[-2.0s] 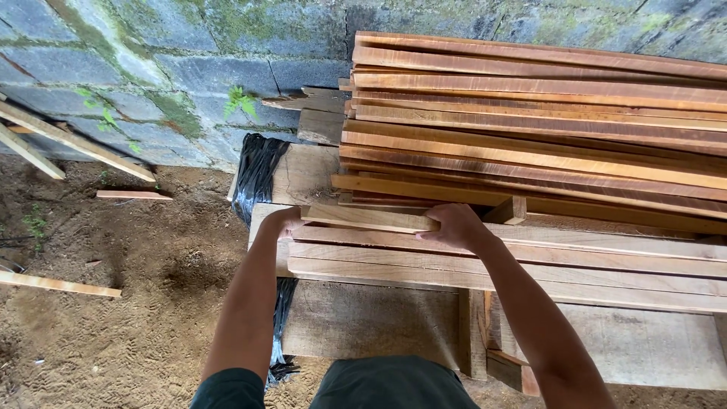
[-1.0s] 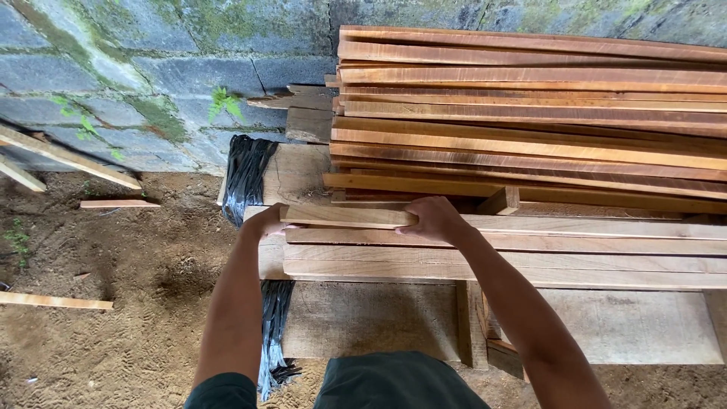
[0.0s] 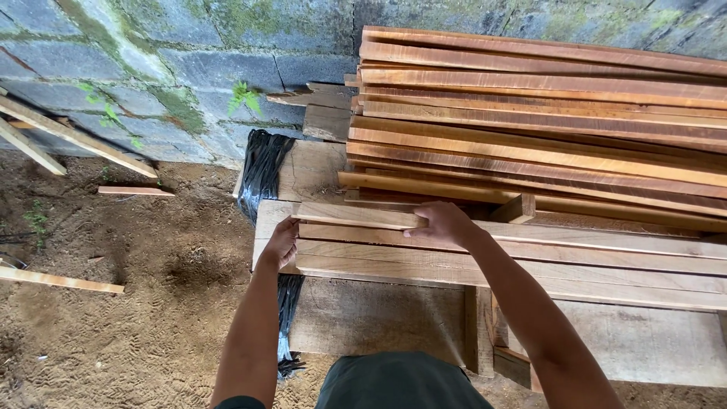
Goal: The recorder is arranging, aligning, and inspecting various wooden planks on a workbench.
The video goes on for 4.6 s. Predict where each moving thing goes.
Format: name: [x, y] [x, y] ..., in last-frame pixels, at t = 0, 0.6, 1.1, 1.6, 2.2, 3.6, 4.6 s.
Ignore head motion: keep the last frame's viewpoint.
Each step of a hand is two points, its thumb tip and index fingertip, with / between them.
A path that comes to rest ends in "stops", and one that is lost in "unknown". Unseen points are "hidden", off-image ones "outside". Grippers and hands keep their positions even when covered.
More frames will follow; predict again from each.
long pale wooden plank: [517, 232] [521, 229] [522, 231] [522, 231] [534, 224] stops
left hand: [305, 224]/[305, 216] [296, 212]/[303, 209] [297, 211]/[302, 208] [301, 210]/[306, 208] [301, 209]/[307, 208] [375, 276]/[377, 218] [463, 284]/[466, 226]
right hand: [409, 234]/[421, 228] [414, 235]/[423, 221] [412, 235]/[425, 225] [402, 236]/[413, 224] [401, 222]/[408, 225] [432, 281]/[443, 228] [592, 295]/[624, 249]

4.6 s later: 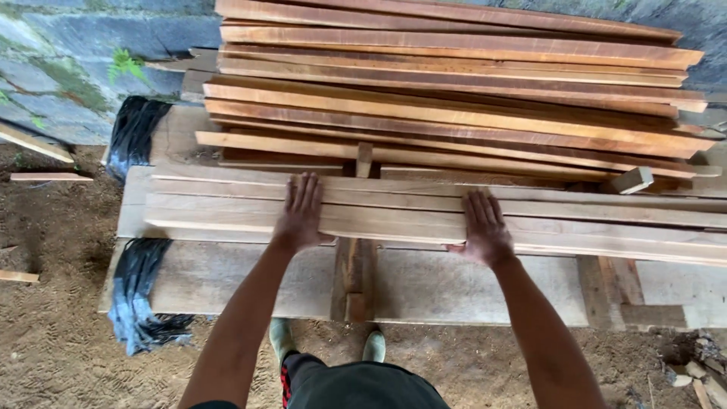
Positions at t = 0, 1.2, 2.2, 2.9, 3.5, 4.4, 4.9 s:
long pale wooden plank: [432, 232] [432, 232] [432, 232] [432, 232] [438, 249] [436, 267] [458, 273]
left hand: [330, 240]/[321, 182] [399, 245]/[418, 195] [400, 242]/[421, 196] [385, 227]/[415, 197] [392, 250]/[415, 224] [377, 281]/[380, 265] [454, 287]/[449, 281]
right hand: [445, 244]/[464, 196] [448, 244]/[463, 195] [564, 248]/[587, 206] [571, 247]/[576, 211] [572, 272]/[583, 237] [569, 297]/[568, 278] [509, 292]/[506, 287]

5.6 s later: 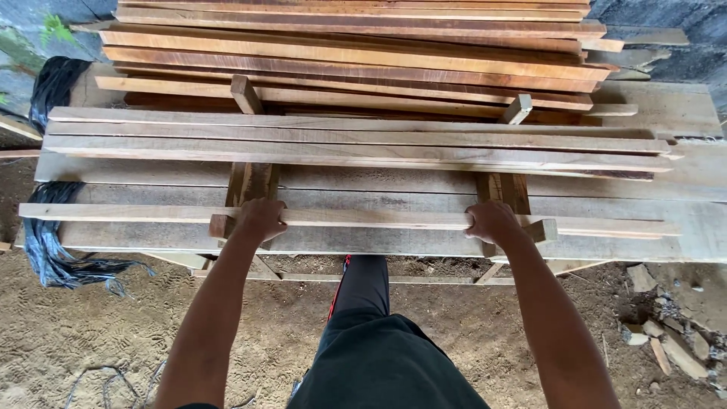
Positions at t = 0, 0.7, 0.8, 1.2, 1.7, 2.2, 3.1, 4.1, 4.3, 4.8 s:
long pale wooden plank: [358, 151] [353, 157] [353, 158] [353, 161] [354, 167] [354, 160] [355, 198] [357, 205] [356, 204] [352, 196]
left hand: [286, 228]/[281, 215] [292, 155]/[297, 171] [291, 156]/[297, 170] [292, 158]/[295, 169] [288, 166]/[273, 169] [302, 158]/[286, 161] [301, 198]/[285, 202] [285, 230]/[284, 202] [284, 228]/[284, 201] [303, 199]/[296, 202]
right hand: [465, 235]/[471, 224] [476, 155]/[471, 174] [474, 153]/[470, 171] [479, 159]/[472, 167] [497, 160]/[504, 165] [447, 162]/[462, 164] [456, 200]/[470, 202] [476, 233]/[474, 206] [474, 233]/[474, 208] [453, 201]/[459, 203]

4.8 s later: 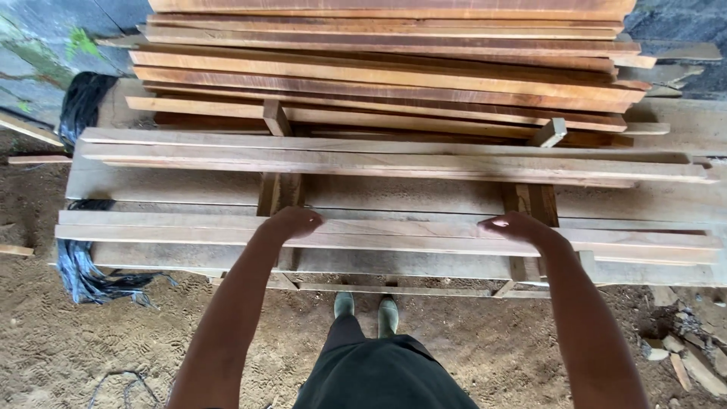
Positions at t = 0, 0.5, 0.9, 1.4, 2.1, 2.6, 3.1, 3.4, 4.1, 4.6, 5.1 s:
long pale wooden plank: [392, 162] [392, 162] [392, 162] [394, 163] [383, 172] [383, 173] [378, 181] [380, 183] [376, 189] [375, 204] [366, 218]
left hand: [323, 216]/[314, 217] [332, 218]/[326, 213] [329, 173]/[318, 183] [319, 159]/[310, 175] [312, 168]/[310, 182] [310, 172]/[272, 181] [318, 205]/[300, 182] [309, 200]/[304, 181] [304, 205]/[300, 190] [311, 188]/[294, 213] [306, 205]/[302, 209]
right hand: [479, 221]/[483, 221] [475, 217]/[474, 214] [495, 170]/[496, 181] [502, 167]/[505, 185] [499, 174]/[502, 186] [502, 178]/[532, 196] [456, 204]/[467, 187] [461, 207]/[466, 191] [456, 204]/[464, 188] [455, 193]/[463, 208] [460, 209]/[473, 208]

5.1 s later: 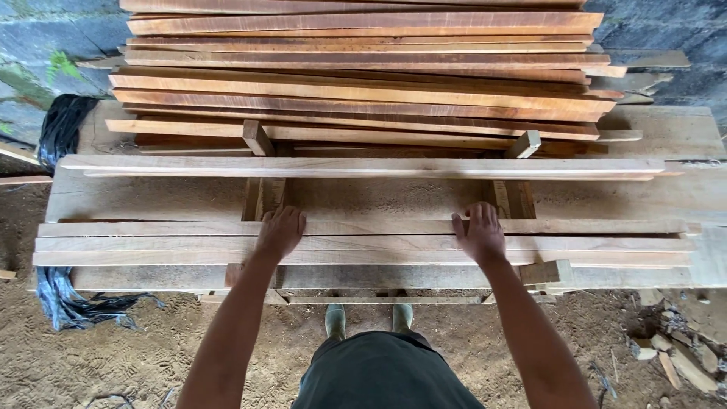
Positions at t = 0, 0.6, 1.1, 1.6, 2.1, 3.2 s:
long pale wooden plank: [363, 166] [363, 166] [363, 166] [363, 166] [371, 167] [358, 185]
left hand: [306, 215]/[301, 219] [309, 220]/[306, 226] [334, 220]/[327, 237] [339, 216]/[328, 228] [320, 181]/[323, 155] [308, 196]/[309, 179]
right hand: [457, 216]/[470, 214] [471, 216]/[484, 222] [456, 212]/[468, 225] [456, 215]/[466, 225] [460, 184]/[462, 157] [456, 194]/[453, 177]

